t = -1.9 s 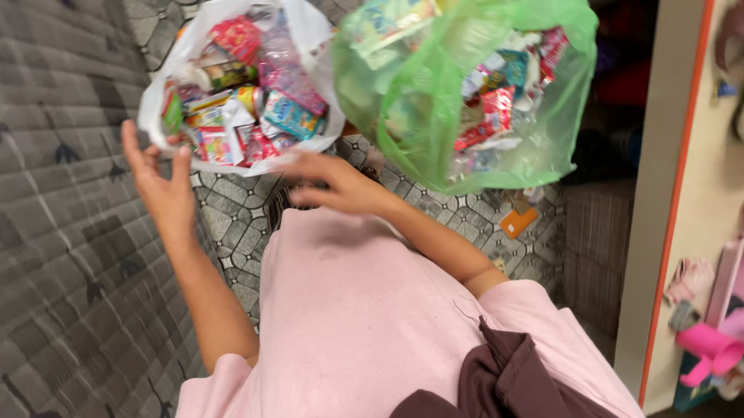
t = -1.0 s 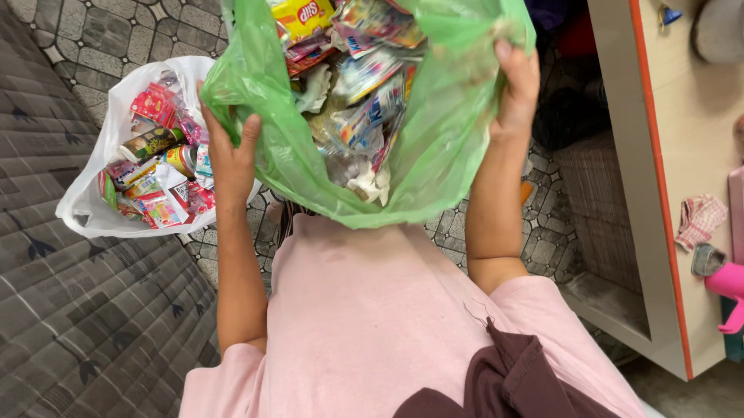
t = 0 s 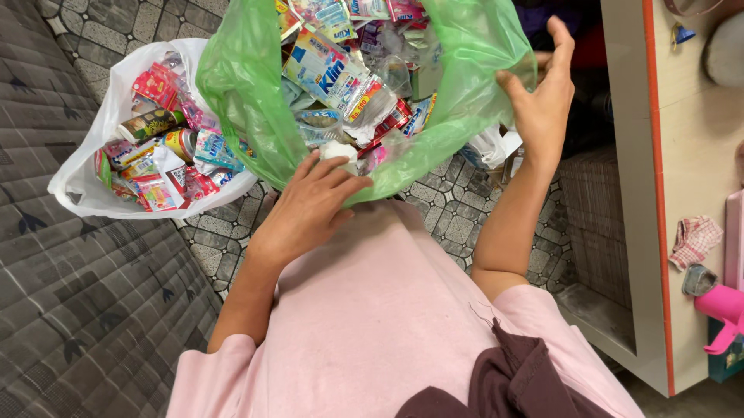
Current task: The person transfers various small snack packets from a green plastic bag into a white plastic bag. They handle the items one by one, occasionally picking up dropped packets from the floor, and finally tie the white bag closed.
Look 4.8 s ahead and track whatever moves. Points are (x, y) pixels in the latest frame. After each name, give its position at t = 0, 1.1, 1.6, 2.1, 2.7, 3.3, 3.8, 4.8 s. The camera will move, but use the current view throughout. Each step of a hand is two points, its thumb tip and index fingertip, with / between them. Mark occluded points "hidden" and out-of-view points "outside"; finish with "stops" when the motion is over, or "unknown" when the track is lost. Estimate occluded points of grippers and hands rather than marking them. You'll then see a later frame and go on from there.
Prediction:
green plastic bag: (363, 91) (387, 98) stops
white plastic bag: (151, 134) (151, 134) (151, 134) (151, 134) (151, 134) (151, 134) (151, 134) (152, 158)
white tissue wad: (337, 156) (383, 132) (196, 135) (232, 140) stops
clear plastic cup: (378, 107) (403, 102) (437, 58) (228, 132) (192, 123) (192, 123) hidden hidden
multicolored Klin sachet strip: (329, 75) (329, 75) (329, 75) (329, 75) (329, 75) (363, 95) (126, 119) (189, 147)
small blue-white Klin sachet: hidden hidden hidden hidden hidden hidden (340, 72) (291, 125)
left hand: (347, 218)/(370, 183) (379, 169)/(388, 158) (190, 160)/(176, 162) (206, 174)/(181, 151) (205, 164)/(187, 143) (346, 76)/(368, 21) (156, 149)/(129, 131) (134, 214)/(38, 198)
right hand: (505, 71)/(554, 16) (414, 100)/(422, 86) (441, 79)/(453, 75) (229, 160)/(231, 150) (392, 93)/(392, 68) (426, 115)/(426, 89) (379, 106)/(374, 81) (316, 123)/(314, 115)

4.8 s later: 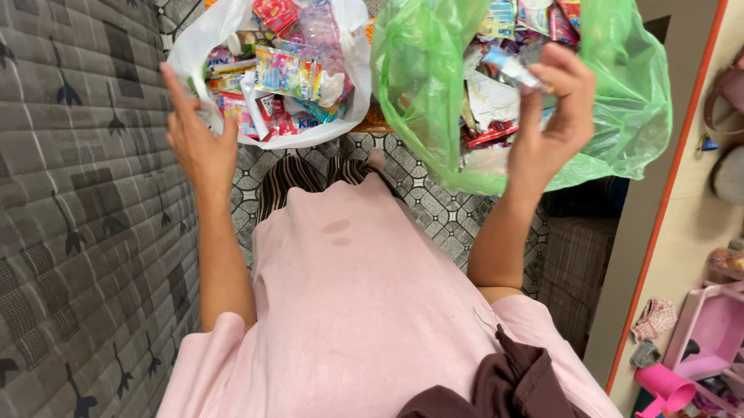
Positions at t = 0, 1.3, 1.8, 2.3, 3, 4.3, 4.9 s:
white plastic bag: (273, 70) (282, 70) (282, 70) (282, 70) (259, 74) (281, 74) (246, 57)
small blue-white Klin sachet: (515, 70) (233, 80) (233, 80) (233, 80) hidden hidden hidden
clear plastic cup: hidden (533, 68) (531, 71) (544, 47) (243, 75) (214, 86) (214, 86)
small pastel sachet: (500, 19) (500, 19) (500, 19) (500, 19) (500, 19) (364, 34) (314, 20)
left hand: (236, 120)/(161, 67) (299, 117)/(238, 68) (339, 123)/(294, 79) (249, 122)/(185, 88) (211, 114)/(201, 109) (205, 102)/(215, 86) (169, 115)/(177, 90)
right hand: (521, 79)/(529, 69) (519, 94)/(555, 46) (535, 83)/(547, 57) (551, 40)/(592, 15) (291, 142)/(281, 99) (391, 107)/(389, 70) (307, 83)/(282, 53)

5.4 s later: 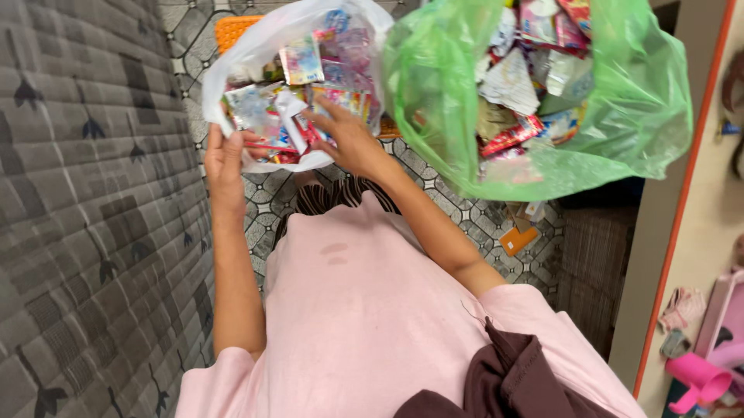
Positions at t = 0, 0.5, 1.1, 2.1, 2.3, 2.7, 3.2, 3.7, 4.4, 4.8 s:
white plastic bag: (296, 87) (291, 87) (294, 95) (286, 105) (282, 101) (283, 97) (299, 94) (290, 92) (311, 98) (310, 103)
creased white paper: (509, 82) (499, 82) (492, 69) (303, 82) (323, 81) stops
rainbow-colored sachet: hidden hidden hidden hidden hidden hidden hidden (584, 77) (616, 64) (318, 108)
left hand: (236, 132)/(240, 119) (225, 135)/(188, 117) (241, 129)/(230, 115) (172, 103)/(146, 77) (182, 107)/(150, 83) (218, 153)/(138, 132) (271, 137)/(202, 107) (251, 147)/(179, 130) (247, 146)/(184, 125) (230, 153)/(165, 130)
right hand: (315, 146)/(302, 110) (516, 127)/(501, 123) (496, 74)/(498, 66) (342, 103)/(344, 97) (335, 84)/(357, 52) (435, 183)/(420, 157) (476, 68)/(491, 19) (587, 85)/(600, 59) (621, 86)/(622, 83) (342, 119)/(337, 89)

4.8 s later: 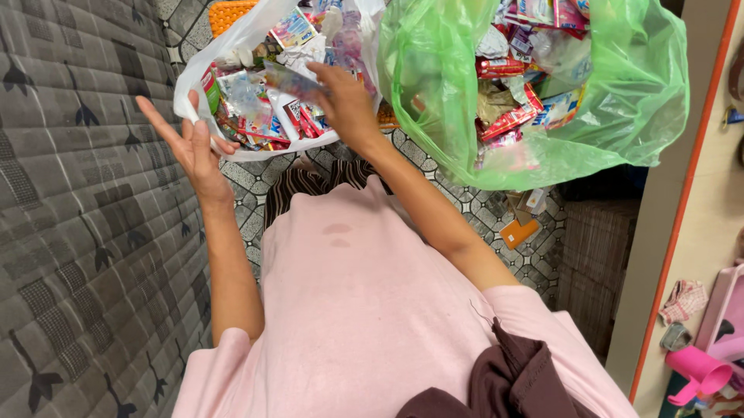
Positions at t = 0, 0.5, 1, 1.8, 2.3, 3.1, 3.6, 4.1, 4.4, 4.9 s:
white plastic bag: (282, 75) (290, 69) (285, 62) (287, 62) (290, 67) (298, 69) (311, 72) (296, 79) (293, 80) (301, 68)
rainbow-colored sachet: (291, 81) (317, 110) stops
crumpled paper ball: (492, 43) (492, 43) (482, 26) (480, 54) (493, 78) (644, 34) (617, 51) (354, 54) (362, 39) (327, 59)
red Klin sachet: (500, 67) (500, 67) (500, 67) (500, 67) (498, 45) (556, 68) (539, 28) (285, 117) stops
left hand: (200, 123)/(139, 100) (247, 103)/(180, 82) (255, 103)/(188, 88) (232, 105)/(170, 84) (231, 103)/(175, 79) (251, 108)/(208, 81) (253, 114)/(218, 83) (231, 129)/(199, 94) (233, 130)/(199, 93) (250, 123)/(202, 93)
right hand: (315, 92)/(308, 61) (511, 46)/(520, 19) (481, 43)/(479, 17) (480, 75)/(493, 39) (507, 92)/(497, 65) (577, 47)/(633, 6) (526, 46)/(603, 0) (316, 64)/(329, 33) (329, 55)/(354, 16) (372, 164)/(357, 132)

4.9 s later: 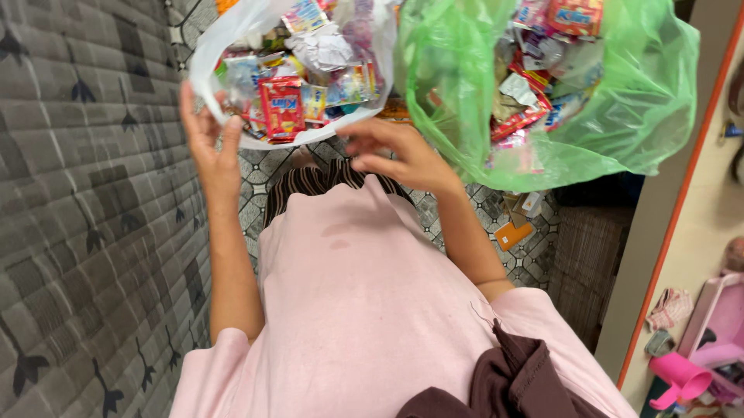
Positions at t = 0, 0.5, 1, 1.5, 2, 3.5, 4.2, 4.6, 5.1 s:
white plastic bag: (293, 67) (288, 60) (288, 60) (276, 71) (260, 66) (294, 62) (259, 82) (255, 89) (265, 86)
olive-green leaf wrapper: (507, 102) (496, 87) (607, 35) (334, 85) (291, 43) (301, 34) stops
bunch of pink and red Klin sachets: (574, 15) (574, 15) (574, 15) (574, 15) (574, 15) (558, 25) (302, 91) (302, 78) (275, 86)
left hand: (240, 120)/(190, 89) (230, 108)/(150, 93) (242, 107)/(184, 88) (231, 119)/(195, 94) (217, 129)/(184, 92) (322, 106)/(296, 62) (203, 138)/(138, 115) (192, 139)/(140, 110) (202, 136)/(147, 104)
right hand: (362, 167)/(349, 135) (491, 122)/(499, 83) (683, 45)/(687, 45) (410, 57)/(407, 57) (279, 115)/(280, 85) (610, 40)/(619, 35) (318, 78)/(311, 68) (313, 67)/(314, 36) (275, 114)/(273, 75)

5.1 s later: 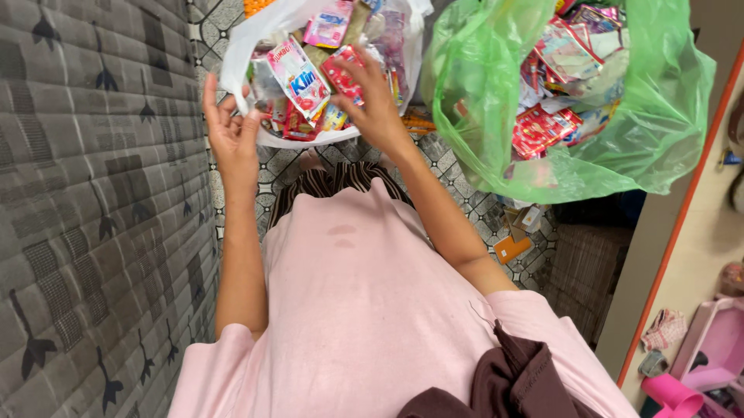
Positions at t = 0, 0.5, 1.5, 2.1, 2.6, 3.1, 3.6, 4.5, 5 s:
white plastic bag: (325, 70) (359, 58) (359, 58) (329, 85) (335, 101) stops
red-edged white Klin sachet: (566, 51) (576, 36) (461, 84) (362, 68) (367, 85) (351, 84) (376, 78) stops
small pink and blue packet: hidden hidden hidden (363, 174) (363, 174) (363, 174) (363, 174) (357, 192) (334, 218)
left hand: (259, 114)/(209, 78) (296, 91)/(222, 57) (272, 119)/(211, 90) (269, 137)/(226, 105) (273, 167)/(224, 147) (359, 239)/(326, 226) (334, 262)/(307, 249) (322, 243)/(310, 232) (338, 245)/(329, 239)
right hand: (332, 97)/(336, 59) (582, 85)/(594, 50) (534, 86)/(559, 75) (352, 87)/(375, 92) (360, 91)/(375, 78) (376, 156)/(361, 124) (361, 165)/(352, 144) (353, 198)/(355, 182) (331, 217)/(330, 214)

